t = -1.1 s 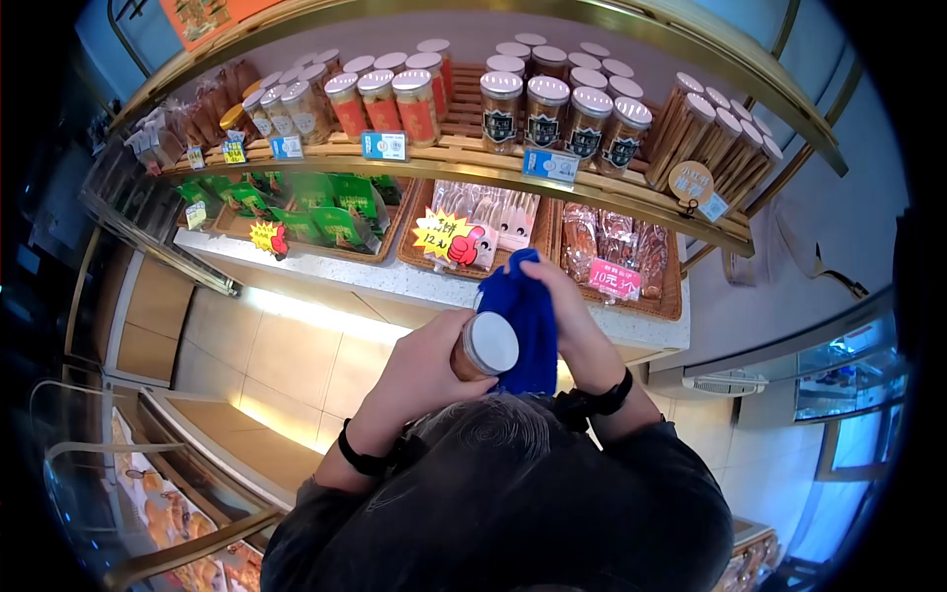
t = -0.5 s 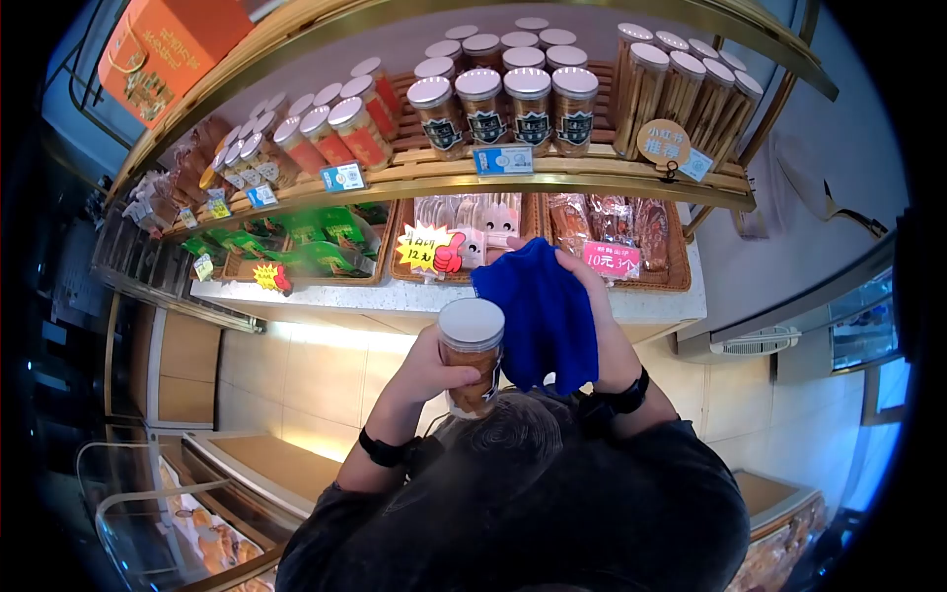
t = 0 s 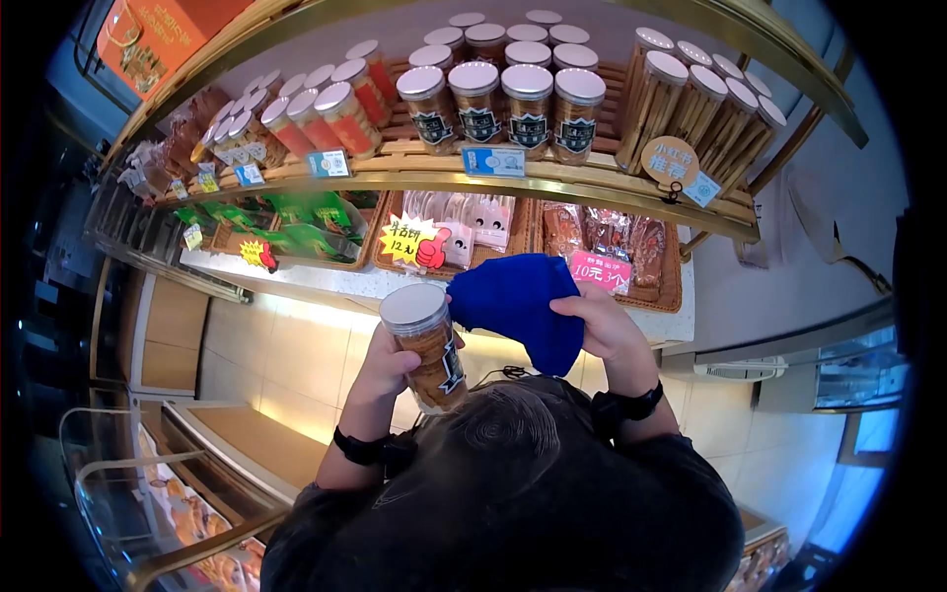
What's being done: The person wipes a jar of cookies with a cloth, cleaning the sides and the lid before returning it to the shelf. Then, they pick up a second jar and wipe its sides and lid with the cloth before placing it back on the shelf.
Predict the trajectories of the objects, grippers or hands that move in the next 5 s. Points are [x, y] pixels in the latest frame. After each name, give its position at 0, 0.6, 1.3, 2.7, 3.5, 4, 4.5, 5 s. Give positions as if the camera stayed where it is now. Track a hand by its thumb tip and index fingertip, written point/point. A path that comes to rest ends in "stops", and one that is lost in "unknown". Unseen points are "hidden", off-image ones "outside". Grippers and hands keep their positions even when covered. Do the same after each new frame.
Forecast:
clear cookie jar with silver lid and black label: [426, 346] [422, 341] [335, 380] [282, 334] [295, 326] [337, 319] [390, 319] [401, 318]
blue cloth: [521, 306] [543, 270] [334, 338] [334, 356] [276, 306] [348, 312] [429, 309] [439, 301]
left hand: [411, 354]/[438, 288] [423, 357]/[449, 286] [332, 397]/[383, 354] [290, 358]/[262, 310] [255, 312]/[292, 289] [296, 286]/[339, 268] [337, 289]/[374, 274] [350, 282]/[384, 271]
right hand: [553, 299]/[533, 289] [577, 248]/[558, 222] [349, 400]/[320, 335] [337, 296]/[337, 291] [269, 364]/[275, 295] [332, 348]/[338, 287] [403, 301]/[412, 275] [425, 280]/[432, 262]

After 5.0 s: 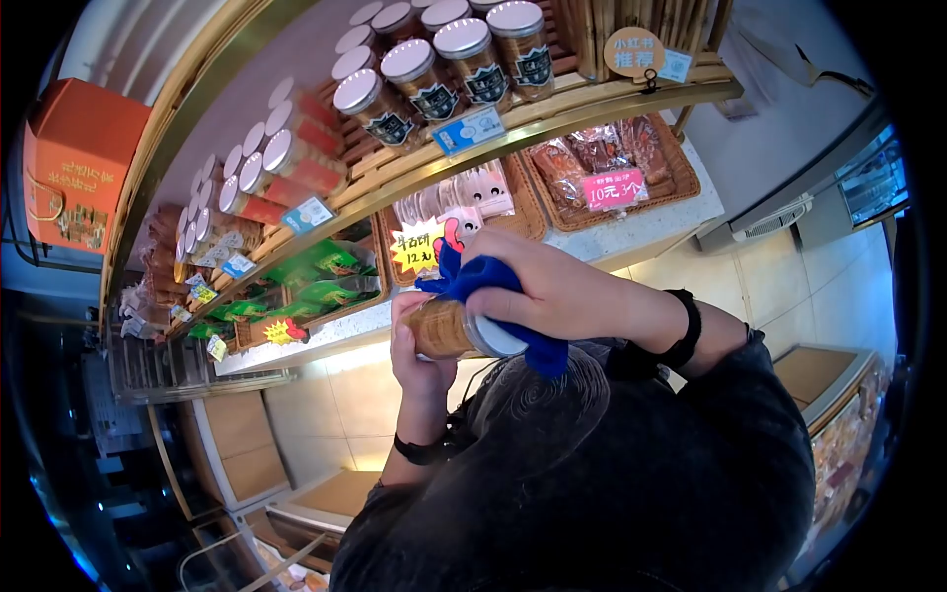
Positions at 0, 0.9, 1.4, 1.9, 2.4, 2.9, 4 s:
clear cookie jar with silver lid and black label: [460, 329] [474, 325] [481, 322] [488, 321] [479, 314] [473, 296] [508, 312]
blue cloth: [499, 296] [536, 313] [530, 299] [531, 298] [496, 283] [559, 240] [508, 248]
left hand: [392, 320]/[420, 291] [408, 304]/[444, 282] [420, 297]/[452, 281] [422, 293]/[456, 278] [417, 283]/[450, 276] [392, 284]/[433, 260] [518, 347]/[518, 274]
right hand: [475, 282]/[470, 259] [496, 300]/[482, 273] [513, 288]/[480, 275] [524, 294]/[490, 272] [507, 303]/[498, 268] [617, 153]/[553, 164] [535, 246]/[504, 223]

